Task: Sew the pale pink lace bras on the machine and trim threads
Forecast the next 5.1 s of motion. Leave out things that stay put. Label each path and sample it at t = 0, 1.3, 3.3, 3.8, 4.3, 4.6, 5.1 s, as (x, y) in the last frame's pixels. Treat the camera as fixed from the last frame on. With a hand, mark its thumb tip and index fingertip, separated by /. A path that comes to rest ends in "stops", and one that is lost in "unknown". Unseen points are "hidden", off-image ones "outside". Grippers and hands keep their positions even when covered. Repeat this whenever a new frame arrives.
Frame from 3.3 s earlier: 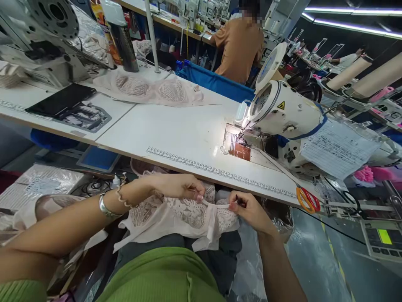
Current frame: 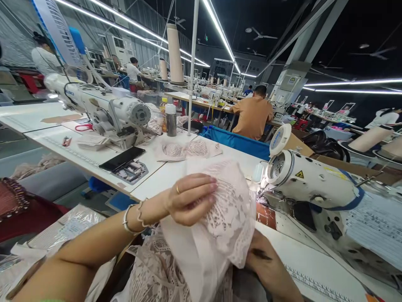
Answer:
pale pink lace bra: (214, 222) (229, 229) (235, 219) (267, 239) (258, 244) stops
small black thread snips: (261, 253) (240, 226) (251, 237) (274, 218) (266, 213) (261, 214) (258, 215)
right hand: (237, 244)/(230, 265) (228, 220)/(231, 233) (248, 236)/(244, 239) (273, 214)/(272, 219) (264, 211)/(263, 215) (262, 212)/(260, 211) (263, 213)/(256, 204)

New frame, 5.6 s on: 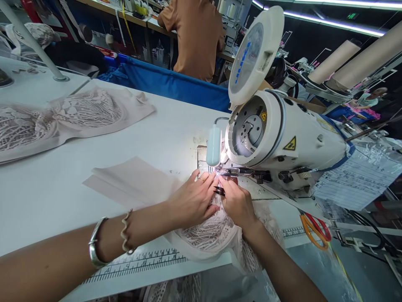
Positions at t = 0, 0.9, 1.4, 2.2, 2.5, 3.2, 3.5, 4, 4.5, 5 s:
pale pink lace bra: (223, 231) (222, 222) (219, 215) (219, 210) (219, 208) (220, 201) (221, 206) (221, 199) (220, 194) (217, 188)
small black thread snips: (220, 191) (224, 191) (230, 193) (228, 197) (230, 195) (231, 190) (240, 200) (233, 194) (237, 198) (233, 190)
left hand: (221, 205)/(218, 180) (208, 197)/(218, 199) unknown
right hand: (227, 187)/(218, 176) (233, 191)/(217, 178) (231, 193)/(223, 190) (235, 196)/(219, 177) (235, 193)/(218, 180) (235, 184)/(220, 178) (237, 197)/(232, 189) (241, 191)/(220, 179) (242, 191)/(220, 183) (240, 187)/(218, 177)

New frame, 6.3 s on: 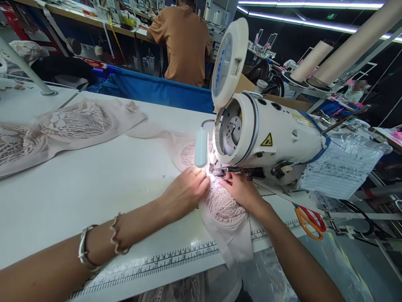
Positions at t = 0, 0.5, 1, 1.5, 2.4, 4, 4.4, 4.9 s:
pale pink lace bra: (212, 189) (213, 191) (213, 193) (210, 194) (204, 198) (185, 175) (187, 170) (186, 164)
small black thread snips: (227, 184) (227, 180) (226, 183) (225, 191) (232, 192) (229, 201) stops
left hand: (206, 186)/(205, 185) (204, 198)/(212, 183) (203, 195)/(212, 181) (201, 188)/(211, 181) (211, 192)/(208, 201) unknown

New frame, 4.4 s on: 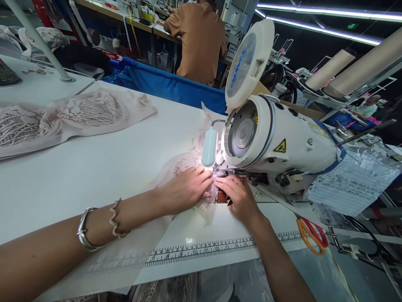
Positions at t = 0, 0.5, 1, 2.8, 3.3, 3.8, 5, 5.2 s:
pale pink lace bra: (192, 168) (191, 162) (191, 160) (186, 153) (183, 149) (188, 148) outside outside
small black thread snips: (229, 202) (229, 203) (229, 202) hidden hidden hidden outside outside
left hand: (211, 190)/(211, 186) (210, 186)/(210, 186) (208, 184)/(206, 188) (207, 179)/(211, 172) (207, 176)/(209, 168) (184, 149)/(190, 142) outside outside
right hand: (228, 188)/(212, 184) (228, 188)/(213, 186) (226, 188)/(213, 187) (232, 183)/(236, 179) unknown

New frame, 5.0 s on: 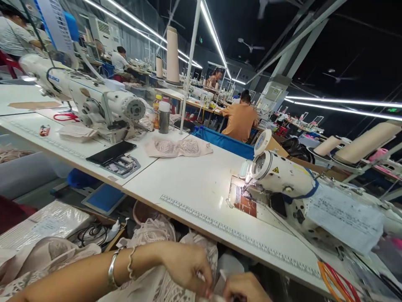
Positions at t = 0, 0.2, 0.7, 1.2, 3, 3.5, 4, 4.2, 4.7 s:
pale pink lace bra: (182, 294) (186, 297) outside outside outside (215, 292) (205, 293) (204, 286) (208, 279)
small black thread snips: (237, 298) (246, 286) (251, 279) (257, 284) hidden (245, 288) outside outside (272, 293)
left hand: (205, 298)/(196, 297) (202, 283)/(194, 279) (205, 260)/(188, 262) (207, 260)/(189, 262) (228, 294)/(236, 282) (220, 268)/(222, 272) (211, 254)/(207, 257) (204, 254)/(204, 253) (199, 248)/(202, 249)
right hand: (218, 299)/outside (227, 283)/outside (240, 275)/(245, 300) (247, 282)/outside unknown

